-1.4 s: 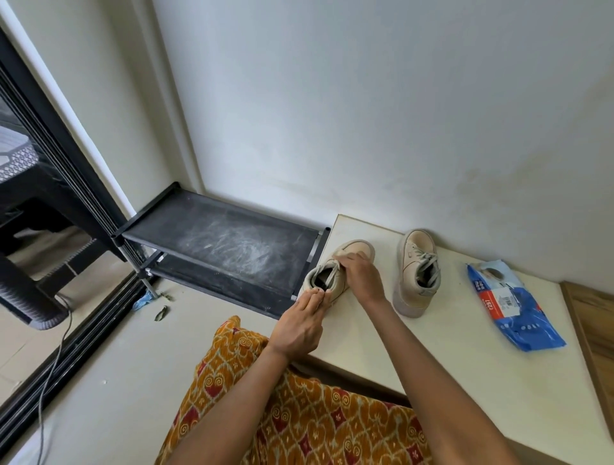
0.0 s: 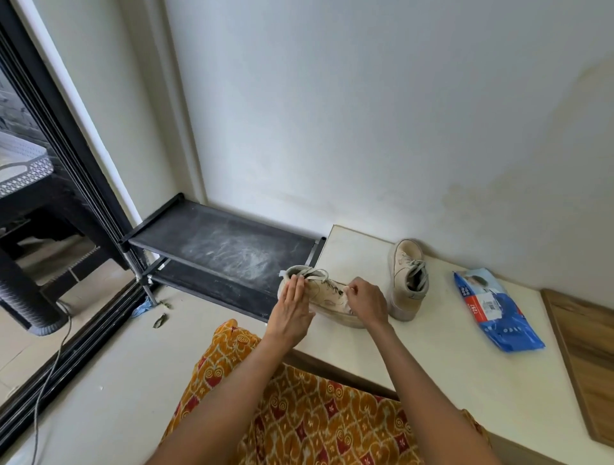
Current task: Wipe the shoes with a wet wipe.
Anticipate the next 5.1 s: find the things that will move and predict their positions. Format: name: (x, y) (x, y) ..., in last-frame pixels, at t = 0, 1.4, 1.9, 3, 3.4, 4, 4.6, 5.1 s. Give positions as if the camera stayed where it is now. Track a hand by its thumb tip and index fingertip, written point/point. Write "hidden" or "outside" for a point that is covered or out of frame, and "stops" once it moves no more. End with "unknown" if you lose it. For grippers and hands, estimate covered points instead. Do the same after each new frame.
beige high-top sneaker: (324, 295) (328, 295) (327, 295) (327, 293) (326, 294) (329, 294) (333, 301) (332, 309)
white wet wipe: (345, 290) (342, 291) (332, 290) (332, 286) (333, 284) (360, 292) (363, 298) (353, 317)
left hand: (315, 306)/(305, 276) (313, 310)/(310, 278) (313, 313)/(309, 280) (312, 320)/(304, 288) (313, 318)/(307, 282) (309, 313)/(308, 280) (317, 308)/(309, 276) (319, 307)/(312, 275)
right hand: (349, 286)/(351, 290) (336, 301)/(336, 301) (334, 291)/(335, 287) (329, 306)/(331, 289) (339, 288)/(335, 283) (372, 314)/(364, 307) (369, 303)/(361, 296) (360, 320)/(354, 315)

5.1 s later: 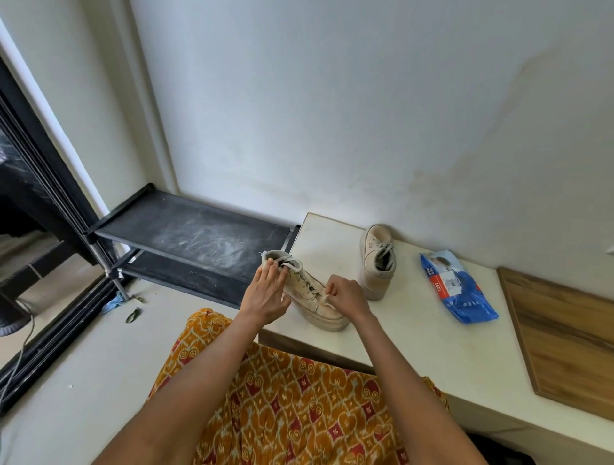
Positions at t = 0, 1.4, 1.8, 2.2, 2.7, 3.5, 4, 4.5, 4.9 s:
beige high-top sneaker: (305, 290) (300, 303) (301, 296) (300, 294) (299, 287) (307, 293) stops
white wet wipe: (326, 298) (320, 320) (311, 302) (315, 306) (304, 304) (360, 307) (327, 304) (336, 301) (339, 311)
left hand: (293, 290)/(286, 260) (300, 315)/(285, 268) (305, 314)/(286, 266) (304, 314)/(287, 266) (306, 306)/(286, 263) stops
right hand: (333, 300)/(326, 296) (325, 322)/(318, 320) (316, 303)/(311, 298) (319, 305)/(317, 300) (308, 305)/(309, 302) (357, 312)/(361, 301) (328, 308)/(330, 303) (338, 302)/(340, 295) (342, 310)/(345, 312)

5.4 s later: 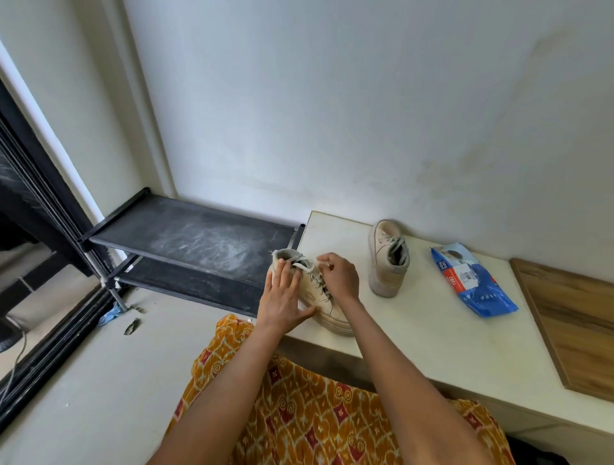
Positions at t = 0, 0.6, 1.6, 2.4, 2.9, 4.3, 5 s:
beige high-top sneaker: (313, 291) (314, 292) (321, 294) (321, 294) (320, 293) (324, 300) (320, 301)
white wet wipe: (319, 264) hidden (359, 275) hidden hidden (374, 327) (375, 318)
left hand: (321, 303)/(299, 263) (322, 305)/(299, 264) (324, 304)/(300, 263) (324, 304)/(300, 263) (322, 302)/(297, 262) (318, 286)/(315, 254) (299, 278)/(299, 272)
right hand: (324, 265)/(318, 259) (336, 288)/(330, 283) (361, 283)/(357, 266) (343, 295)/(352, 283) (350, 291)/(339, 283) (382, 321)/(373, 324) (377, 315)/(376, 318)

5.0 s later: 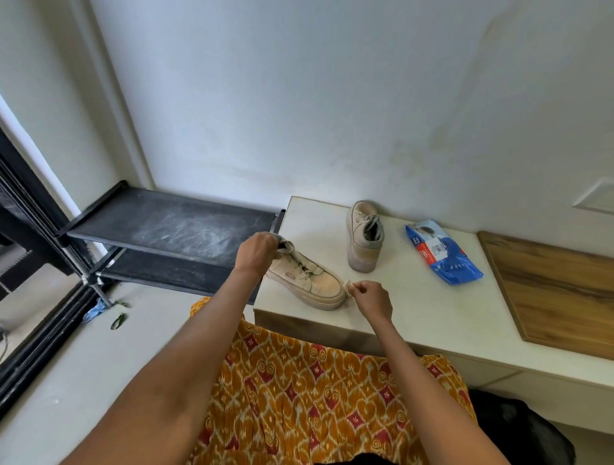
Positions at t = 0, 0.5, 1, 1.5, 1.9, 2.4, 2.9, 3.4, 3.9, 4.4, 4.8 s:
beige high-top sneaker: (298, 275) (292, 274) (290, 271) (287, 273) (287, 272) (297, 266) (297, 261) (297, 265) (297, 253) (294, 249) (292, 248)
white wet wipe: (349, 288) (345, 277) (282, 293) (321, 265) (324, 263) (317, 269) (304, 261) (323, 261) (315, 266) (315, 248) (314, 270)
left hand: (277, 255)/(277, 250) (263, 257)/(267, 256) (263, 261)/(267, 262) (271, 269)/(270, 265) (276, 270)/(273, 266) (290, 269)/(286, 268) (291, 270)/(287, 278) (285, 290)/(286, 283) (297, 281)/(295, 279) (302, 300)/(302, 269) (295, 288)/(300, 270)
right hand: (351, 285)/(351, 288) (349, 275)/(354, 279) (285, 291)/(287, 294) (321, 260)/(320, 264) (322, 265)/(323, 270) (311, 273)/(311, 270) (302, 264)/(301, 260) (325, 260)/(323, 256) (323, 266)/(318, 269) (315, 245)/(313, 264) (315, 273)/(313, 277)

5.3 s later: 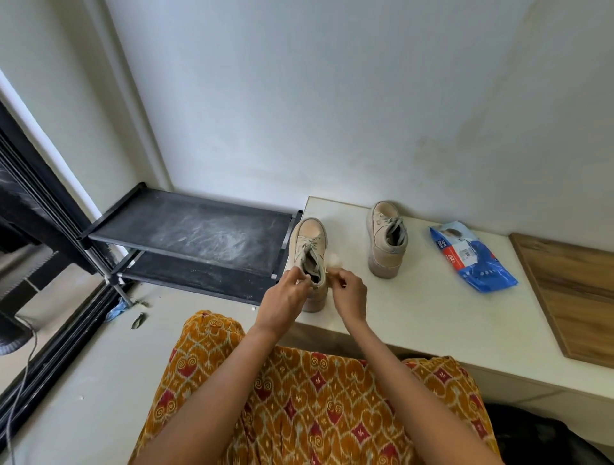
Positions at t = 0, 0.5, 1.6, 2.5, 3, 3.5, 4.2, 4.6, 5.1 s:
white wet wipe: (333, 262) (320, 250) (341, 304) (326, 293) (277, 267) (300, 264) (305, 246) (285, 237) (301, 235)
left hand: (310, 298)/(310, 291) (310, 302)/(311, 290) (304, 305)/(309, 291) (318, 291)/(317, 285) (269, 268)/(270, 271) (305, 277)/(306, 269) (306, 264)/(308, 259) (276, 243)/(276, 244) (293, 245)/(298, 239)
right hand: (331, 277)/(327, 269) (326, 254)/(319, 246) (327, 296)/(327, 294) (326, 298)/(326, 293) (320, 280)/(324, 269) (318, 272)/(319, 267) (320, 268)/(322, 263) stops

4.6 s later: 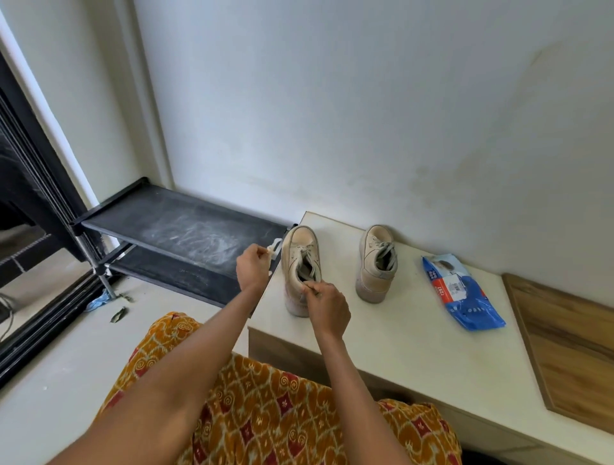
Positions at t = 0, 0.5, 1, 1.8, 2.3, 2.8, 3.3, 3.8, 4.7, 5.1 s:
beige high-top sneaker: (301, 267) (301, 268) (301, 266) (302, 269) (305, 269) (311, 265) (312, 268) (318, 265) (308, 275) (306, 278)
white wet wipe: (274, 248) (291, 248) (282, 270) (281, 269) (273, 281) (284, 283) (295, 285) (318, 304) (358, 274) (315, 287)
left hand: (264, 252)/(265, 254) (282, 257)/(287, 251) (282, 287)/(287, 276) (283, 280)/(284, 278) (270, 285)/(272, 283) (308, 296)/(313, 295) (291, 279)/(296, 279) (319, 289)/(323, 291) (328, 262)/(319, 257) (328, 263)/(320, 259)
right hand: (304, 284)/(306, 279) (305, 286)/(307, 280) (307, 286)/(308, 280) (305, 287)/(308, 282) (314, 297)/(312, 286) (327, 293)/(324, 284) (337, 292)/(332, 286) (323, 294)/(325, 282) (360, 274)/(361, 268) (311, 297)/(313, 289)

